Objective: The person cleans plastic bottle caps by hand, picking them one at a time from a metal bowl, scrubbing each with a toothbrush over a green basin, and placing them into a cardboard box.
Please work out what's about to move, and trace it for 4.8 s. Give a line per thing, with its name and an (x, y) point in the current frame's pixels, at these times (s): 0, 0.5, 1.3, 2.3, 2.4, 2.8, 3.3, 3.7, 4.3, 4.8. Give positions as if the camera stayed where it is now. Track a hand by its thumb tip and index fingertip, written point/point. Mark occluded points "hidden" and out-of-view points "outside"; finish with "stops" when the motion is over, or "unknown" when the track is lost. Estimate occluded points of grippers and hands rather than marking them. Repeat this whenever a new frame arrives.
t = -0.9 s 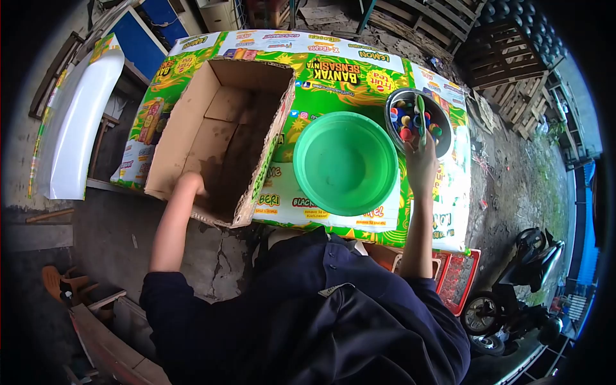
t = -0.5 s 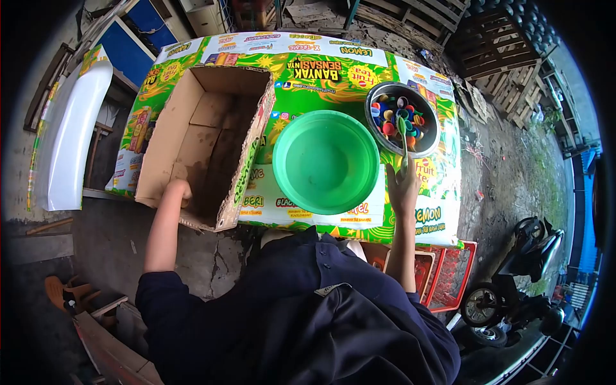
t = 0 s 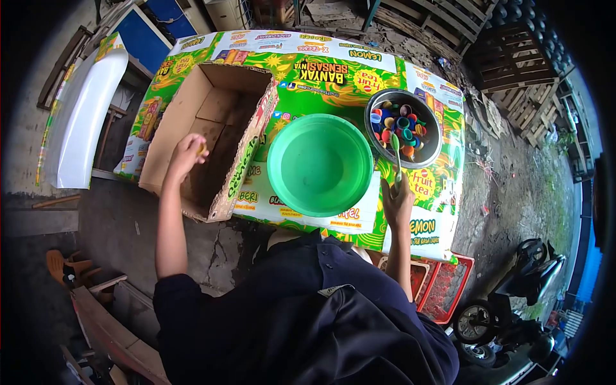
green toothbrush: (398, 159) (396, 173) (382, 183) (349, 171) (338, 180) (341, 178) (344, 180) (352, 171) (342, 175) (346, 172)
yellow bottle cap: (203, 150) (314, 159) (326, 159) (329, 165) (327, 162) (324, 164) (323, 160) (328, 164) (322, 163) (321, 166)
left hand: (200, 138)/(204, 142) (313, 165)/(322, 151) (327, 168)/(326, 139) (332, 173)/(314, 137) (329, 171)/(310, 136) (329, 172)/(308, 139) (325, 169)/(309, 145) (321, 167)/(318, 151) (314, 162)/(319, 151) (312, 163)/(325, 162)
right hand: (383, 181)/(395, 171) (383, 195)/(394, 185) (373, 205)/(383, 193) (352, 196)/(356, 194) (348, 202)/(352, 202) (349, 201)/(354, 202) (352, 202)/(356, 205) (356, 192)/(361, 197) (350, 197)/(355, 200) (351, 193)/(356, 196)

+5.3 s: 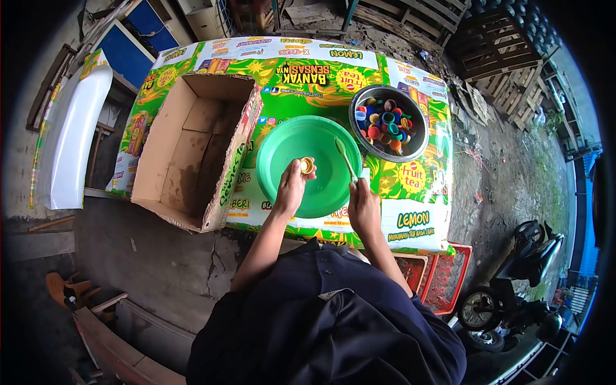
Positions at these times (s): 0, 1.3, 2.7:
green toothbrush: (346, 162) (431, 181) hidden
metal bowl of bottle caps: (388, 123) (388, 123) (423, 160)
left hand: (294, 161)/(311, 159) (374, 129)/(362, 102) (365, 165)/(351, 145)
right hand: (349, 185)/(353, 186) (416, 175)/(417, 184) (434, 201)/(439, 196)

